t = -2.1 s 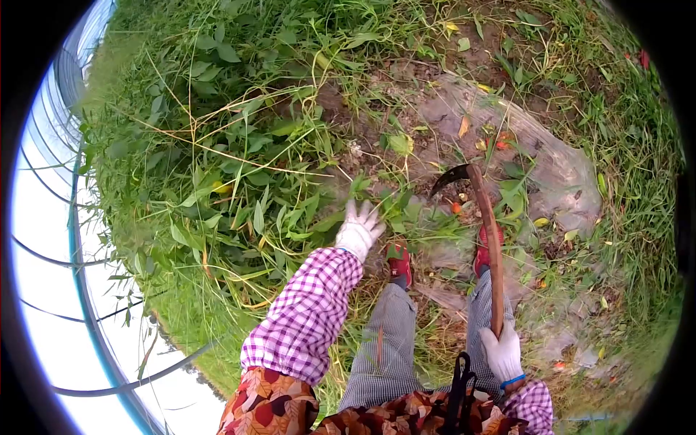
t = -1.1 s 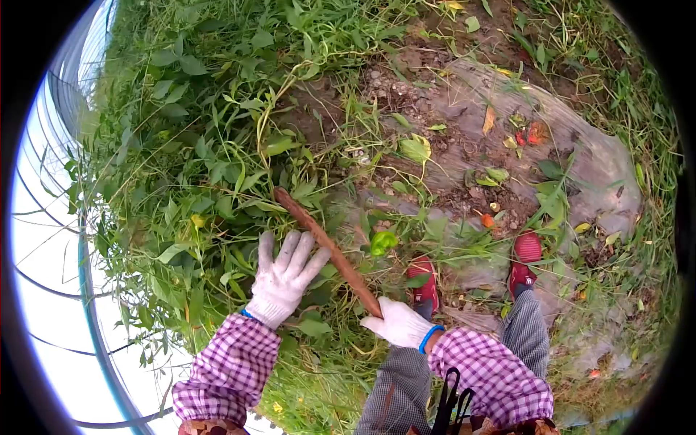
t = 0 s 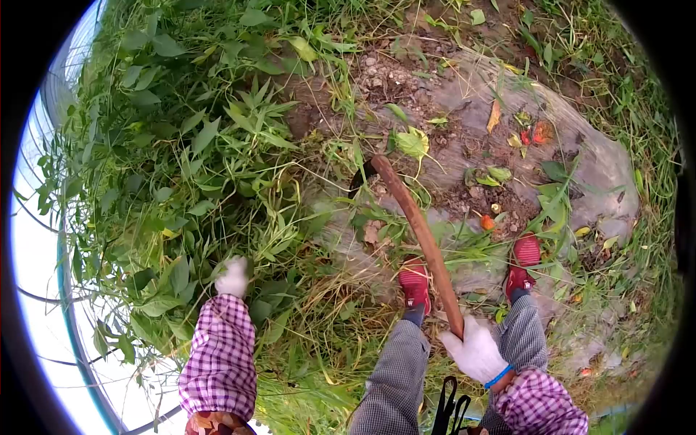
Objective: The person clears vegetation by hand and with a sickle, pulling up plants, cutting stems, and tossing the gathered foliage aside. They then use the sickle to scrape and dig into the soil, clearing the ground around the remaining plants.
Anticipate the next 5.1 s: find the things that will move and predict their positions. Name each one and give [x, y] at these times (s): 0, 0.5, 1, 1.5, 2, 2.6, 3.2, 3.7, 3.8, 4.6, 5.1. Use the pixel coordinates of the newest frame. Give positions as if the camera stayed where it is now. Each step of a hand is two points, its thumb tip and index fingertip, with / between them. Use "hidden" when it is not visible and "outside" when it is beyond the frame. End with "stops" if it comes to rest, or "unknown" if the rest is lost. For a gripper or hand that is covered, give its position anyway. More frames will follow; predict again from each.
wooden-handled sickle: [413, 217] [331, 148] [326, 133] [373, 183] [503, 267] [380, 214] [525, 217] [363, 265] [404, 291] hidden hidden
bunch of leafy weeds: [245, 217] [232, 225] [221, 243] [222, 247] [223, 256] [218, 262] [240, 262] [266, 293] [281, 315] hidden hidden
left hand: [240, 272]/[240, 262] [224, 283]/[233, 281] [222, 306]/[215, 302] [225, 301]/[219, 294] [232, 299]/[222, 292] [229, 311]/[211, 299] [254, 322]/[241, 305] [294, 384]/[286, 362] [284, 399]/[289, 379] unknown
right hand: [440, 333]/[457, 325] [351, 228]/[367, 226] [364, 231]/[385, 224] [410, 285]/[427, 285] [521, 389]/[522, 380] [417, 294]/[434, 286] [527, 365]/[535, 360] [402, 336]/[419, 321] [468, 368]/[486, 350] unknown

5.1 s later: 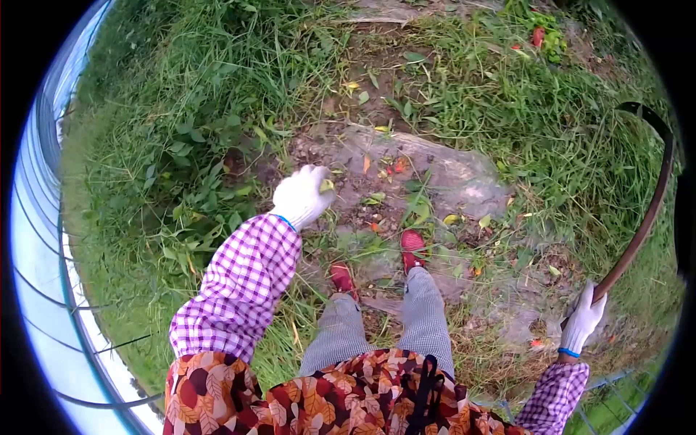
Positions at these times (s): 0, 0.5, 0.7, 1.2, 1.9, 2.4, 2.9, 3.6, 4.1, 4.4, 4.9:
wooden-handled sickle: [659, 196] [375, 216] [359, 223] [289, 238] [282, 258] [277, 259] [285, 260] [282, 273] [283, 270] [294, 261] [342, 223]
leafy pepper plant with woody stem: [185, 212] [185, 212] [185, 212] [205, 257] [210, 257] [207, 260] [226, 257] [218, 258] [223, 266] [198, 270] [112, 324]
left hand: [334, 195]/[323, 172] [333, 264]/[330, 242] [285, 266]/[277, 240] [233, 289]/[228, 285] [231, 271]/[225, 266] [237, 280]/[231, 279] [268, 300]/[260, 302] [266, 307]/[259, 305] [282, 310]/[273, 311] [251, 307]/[248, 303] [221, 329]/[216, 324]
right hand: [592, 281]/[590, 288] [398, 289]/[408, 289] [385, 292]/[396, 290] [307, 285]/[321, 282] [288, 298]/[295, 302] [291, 291]/[299, 297] [294, 294]/[299, 299] [289, 296]/[295, 300] [298, 298]/[305, 302] [311, 300]/[319, 302] [365, 264]/[371, 276]

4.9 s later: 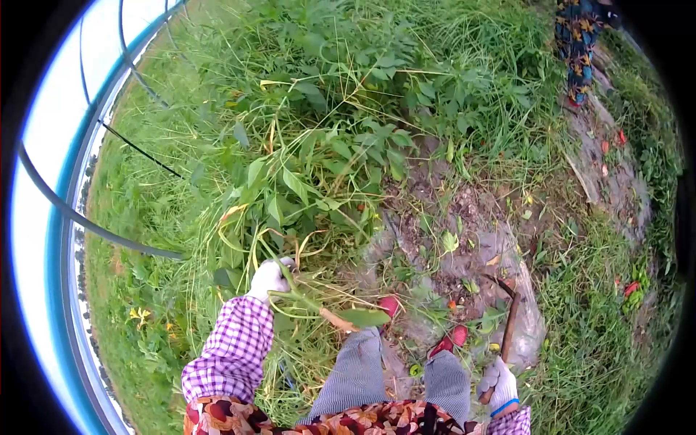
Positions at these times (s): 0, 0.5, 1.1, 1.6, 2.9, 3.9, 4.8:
wooden-handled sickle: [511, 321] [535, 338] [537, 341] [526, 319] [304, 212] [334, 264] [383, 297]
leafy pepper plant with woody stem: [288, 217] [221, 274] [239, 256] [189, 336] [225, 349] [208, 364] [212, 375]
left hand: [296, 281]/[293, 270] [196, 283]/[196, 271] [208, 258]/[209, 254] [137, 333]/[142, 329] [185, 383]/[197, 381] [162, 383]/[172, 384] [157, 381]/[171, 380]
right hand: [498, 357]/[497, 369] [523, 365]/[522, 382] [507, 389]/[508, 383] [505, 340]/[505, 350] [397, 355]/[419, 332] [405, 339]/[427, 324] [452, 364]/[472, 347]

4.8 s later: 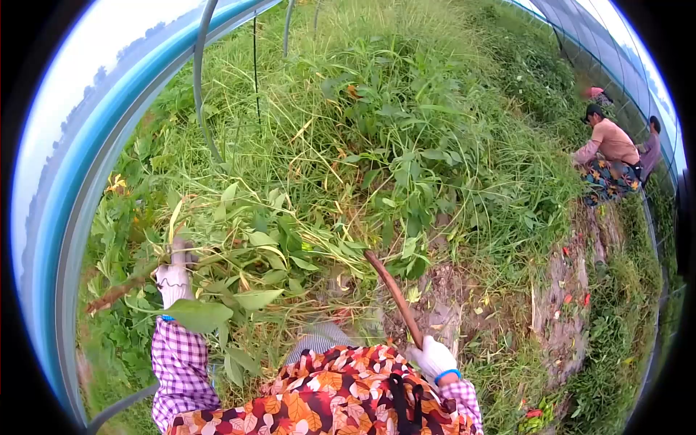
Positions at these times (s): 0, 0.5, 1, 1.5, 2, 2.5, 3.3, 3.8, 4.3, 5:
wooden-handled sickle: [389, 285] [454, 335] [475, 272] [392, 266] [382, 284] [309, 291] [390, 415] [464, 405] [539, 412] [431, 391]
leafy pepper plant with woody stem: [234, 266] [301, 277] [224, 256] [224, 332] [237, 318] [208, 317] [208, 430] hidden outside [566, 392]
left hand: [175, 238]/[183, 248] [249, 254]/[249, 256] [145, 251]/[151, 252] [173, 356]/[183, 354] [203, 332]/[204, 333] [174, 335]/[184, 339] [145, 429]/[158, 418] unknown
right hand: [412, 350]/[426, 347] [464, 417]/[471, 416] [455, 369]/[458, 371] [414, 359]/[422, 359] [390, 362]/[403, 362] [332, 340]/[344, 336] outside outside outside outside

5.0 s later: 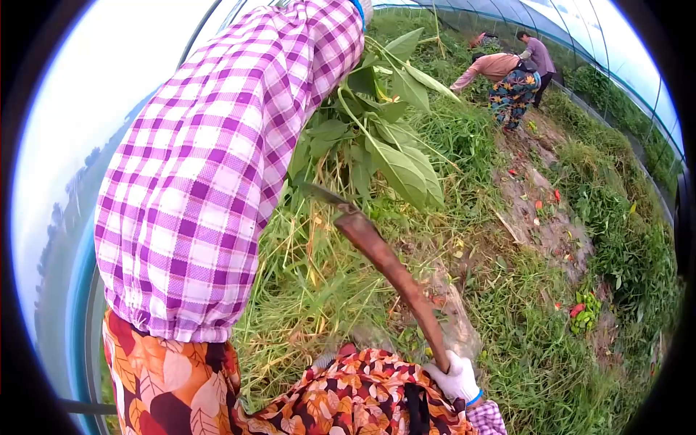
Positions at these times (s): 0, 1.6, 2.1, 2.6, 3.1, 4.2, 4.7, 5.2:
wooden-handled sickle: [383, 259] hidden outside [438, 412] [458, 391] hidden [477, 380] [542, 375]
leafy pepper plant with woody stem: [364, 125] [643, 259] [452, 283] [434, 217] [436, 242] [485, 317] stops
tangled clump of long grass: hidden hidden [502, 431] [481, 387] [502, 395] [544, 380] [529, 362] [539, 348]
left hand: [356, 79]/[362, 91] [650, 122]/[659, 144] [488, 251]/[488, 256] [428, 150]/[436, 161] [387, 177]/[395, 192] [323, 323]/[324, 307] [285, 340]/[286, 334] [289, 347]/[290, 345]

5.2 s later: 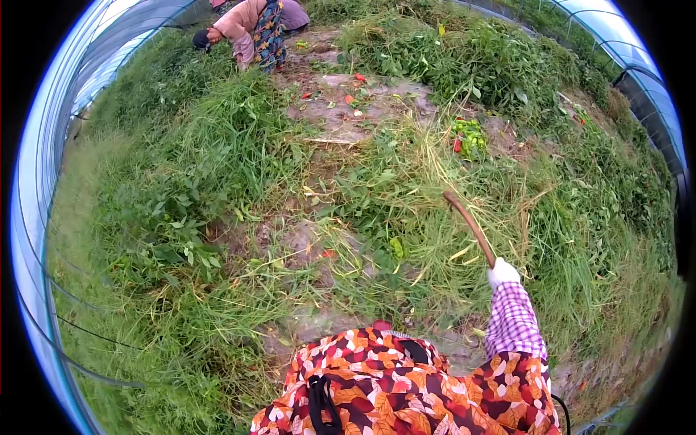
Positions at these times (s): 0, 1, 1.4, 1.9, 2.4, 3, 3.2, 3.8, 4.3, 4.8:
wooden-handled sickle: [468, 220] [459, 245] [596, 258] [536, 188] [338, 257] [324, 259] [354, 260] [433, 216] [497, 213] [399, 239]
tangled clump of long grass: [446, 201] [465, 204] [427, 218] stops
left hand: [277, 395]/[277, 392] [272, 381]/[273, 382] [272, 393]/[273, 396] [276, 385]/[277, 381] outside outside outside [280, 434]/[282, 431] [284, 428]/[286, 426] [268, 407]/[269, 404]
right hand: [488, 269]/[496, 268] [468, 306]/[476, 306] [572, 303]/[576, 307] [522, 255]/[525, 263] [364, 297]/[369, 299] [351, 287]/[356, 280] [390, 286]/[395, 278] [462, 266]/[468, 257] [484, 279]/[492, 278] [407, 290]/[413, 295]

